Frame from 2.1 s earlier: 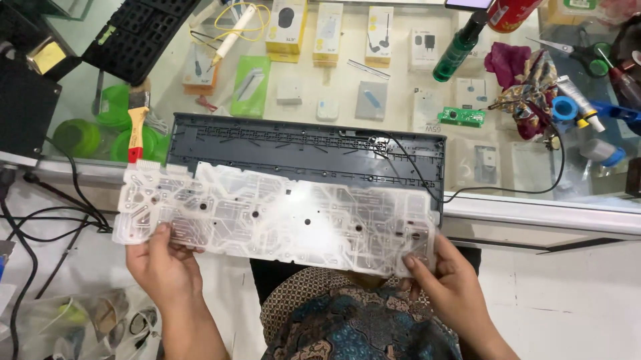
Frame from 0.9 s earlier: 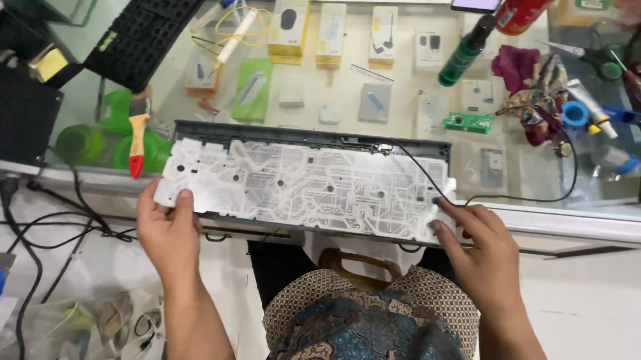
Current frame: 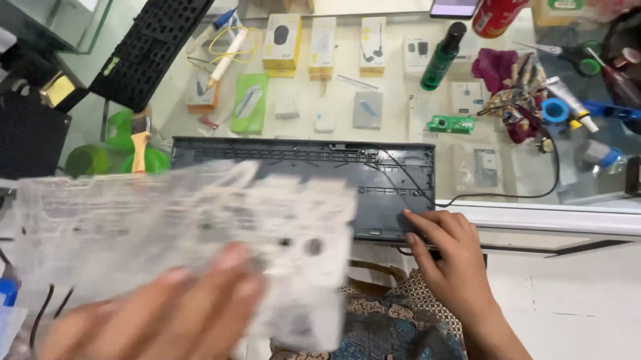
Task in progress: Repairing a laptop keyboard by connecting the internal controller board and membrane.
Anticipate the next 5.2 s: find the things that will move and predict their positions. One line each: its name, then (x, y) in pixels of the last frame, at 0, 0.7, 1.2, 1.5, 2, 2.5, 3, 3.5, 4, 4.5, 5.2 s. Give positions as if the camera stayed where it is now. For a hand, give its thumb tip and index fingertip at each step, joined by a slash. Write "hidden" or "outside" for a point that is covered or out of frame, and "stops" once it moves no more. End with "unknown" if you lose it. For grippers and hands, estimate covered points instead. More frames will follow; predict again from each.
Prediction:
translucent keyboard membrane sheet: (190, 240) (299, 190) (308, 194) (309, 189) (314, 188) (313, 189) (318, 190) (305, 194) (298, 195) (298, 189) (295, 188)
left hand: (229, 319)/(258, 273) (400, 235)/(412, 218) (205, 215)/(184, 196) (176, 202)/(162, 190) (178, 175)/(169, 157) (173, 159)/(170, 162) (179, 174)/(170, 163) (292, 235)/(275, 198) (344, 245)/(325, 194) (358, 246)/(330, 184) (398, 232)/(384, 178)
right hand: (410, 237)/(406, 212) (422, 220)/(426, 191) (428, 209)/(424, 186) (434, 205)/(429, 186) (438, 203)/(429, 187) (436, 204)/(427, 185) (430, 187)/(422, 176) (418, 196)/(417, 179) (417, 203)/(416, 189) (415, 202)/(418, 181) (409, 202)/(405, 182)

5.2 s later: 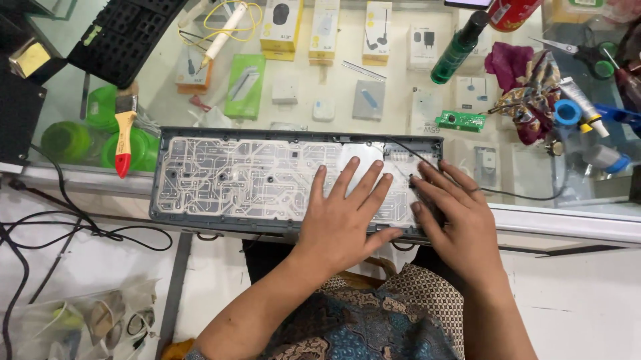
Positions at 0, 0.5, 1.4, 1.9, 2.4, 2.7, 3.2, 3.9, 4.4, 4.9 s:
translucent keyboard membrane sheet: (295, 181) (295, 187) (286, 172) (282, 173) (289, 163) (292, 162) (290, 161) (292, 153) (294, 150) (297, 151)
small green and tan controller board: (461, 121) (461, 121) (461, 121) (461, 121) (461, 121) (461, 121) (447, 120) (398, 130) stops
left hand: (403, 233)/(391, 176) (343, 214)/(313, 159) (333, 202)/(314, 175) (313, 198)/(310, 192) (307, 190)/(309, 180) (304, 185)/(307, 176) (308, 186)/(305, 170) stops
right hand: (415, 202)/(412, 181) (411, 207)/(410, 182) (408, 229)/(405, 192) (401, 221)/(398, 192) (396, 224)/(401, 188) (496, 154)/(496, 138) (455, 130)/(456, 118) (407, 127)/(404, 122) (413, 130)/(413, 120) (410, 143)/(406, 130)

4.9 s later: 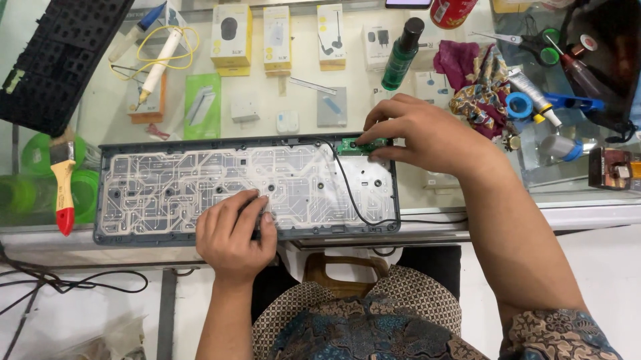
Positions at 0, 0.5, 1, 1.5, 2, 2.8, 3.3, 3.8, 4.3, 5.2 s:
small green and tan controller board: (361, 146) (359, 147) (359, 149) (362, 148) (363, 149) (365, 193) (344, 200) (157, 45) (366, 147) (361, 150)
black keyboard cable: (421, 221) (421, 221) (421, 221) (421, 221) (421, 221) (454, 271) (315, 193) (153, 240) (215, 173) (212, 168)
left hand: (269, 214)/(267, 199) (267, 214)/(266, 200) (265, 210)/(263, 199) (259, 208)/(261, 200) (256, 209)/(260, 199) (353, 203)/(349, 238) (316, 235)/(320, 231) (130, 74)/(156, 67) (343, 156)/(346, 153) (342, 152)/(347, 142)
right hand: (370, 158)/(364, 146) (374, 159)/(363, 150) (375, 161)/(361, 155) (379, 163)/(374, 132) (415, 121)/(400, 112) (396, 176)/(372, 182) (427, 228)/(405, 215) (401, 209)/(388, 195) (387, 143)/(379, 133) (379, 151)/(379, 147)

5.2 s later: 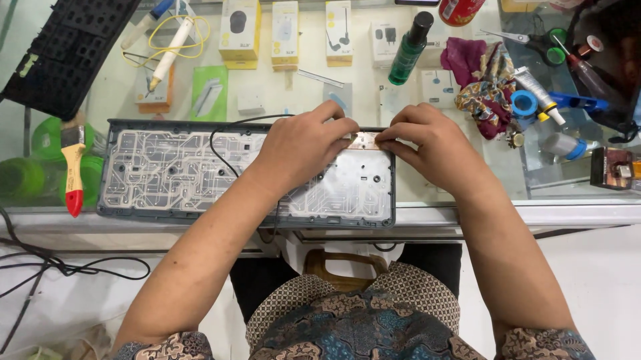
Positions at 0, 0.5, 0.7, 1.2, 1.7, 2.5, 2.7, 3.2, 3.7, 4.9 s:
black keyboard cable: (217, 153) (218, 155) (220, 155) (242, 182) stops
left hand: (345, 141)/(350, 132) (338, 141)/(346, 123) (332, 137)/(342, 129) (343, 195)/(346, 156) (332, 178)/(344, 149) (345, 173)/(356, 149) (343, 176)/(355, 149) (344, 178)/(358, 148) (368, 178)/(352, 143) (350, 171)/(352, 138)
right hand: (383, 143)/(382, 138) (383, 156)/(384, 155) (384, 161)/(385, 159) (390, 161)/(385, 159) (394, 163)/(379, 154) (391, 173)/(375, 149) (419, 181)/(405, 154) outside (381, 237)/(389, 200) (388, 157)/(375, 142)

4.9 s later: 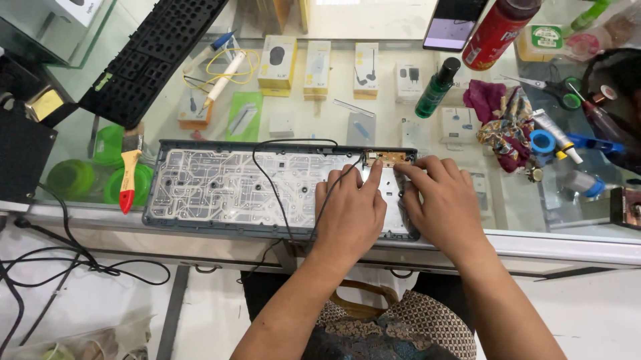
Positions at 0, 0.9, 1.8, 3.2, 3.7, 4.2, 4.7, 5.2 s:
thin metal retaining bar: (355, 108) (355, 108) (355, 108) (355, 108) (355, 108) (356, 105) (386, 164) (385, 167)
left hand: (376, 195)/(379, 164) (317, 299)/(328, 288) (308, 304)/(308, 301) (306, 313)/(312, 299) (309, 308)/(314, 297) (307, 311)/(311, 300) (381, 321)/(389, 312) (401, 246)/(405, 225)
right hand: (412, 185)/(400, 170) (410, 173)/(403, 171) (411, 172)/(400, 171) unknown

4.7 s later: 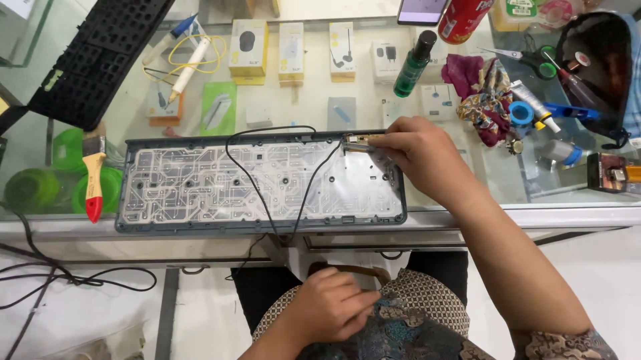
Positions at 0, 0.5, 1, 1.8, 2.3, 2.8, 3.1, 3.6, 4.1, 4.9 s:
left hand: (368, 307)/(376, 297) (382, 232)/(385, 210) (364, 196)/(356, 166) (366, 196)/(356, 166) (359, 185)/(340, 155) (353, 184)/(343, 154) stops
right hand: (385, 151)/(370, 141) (380, 146)/(377, 140) (380, 151)/(377, 149) (380, 151)/(377, 150) (381, 151)/(377, 150) (380, 150)/(378, 151) (379, 150)/(376, 145) stops

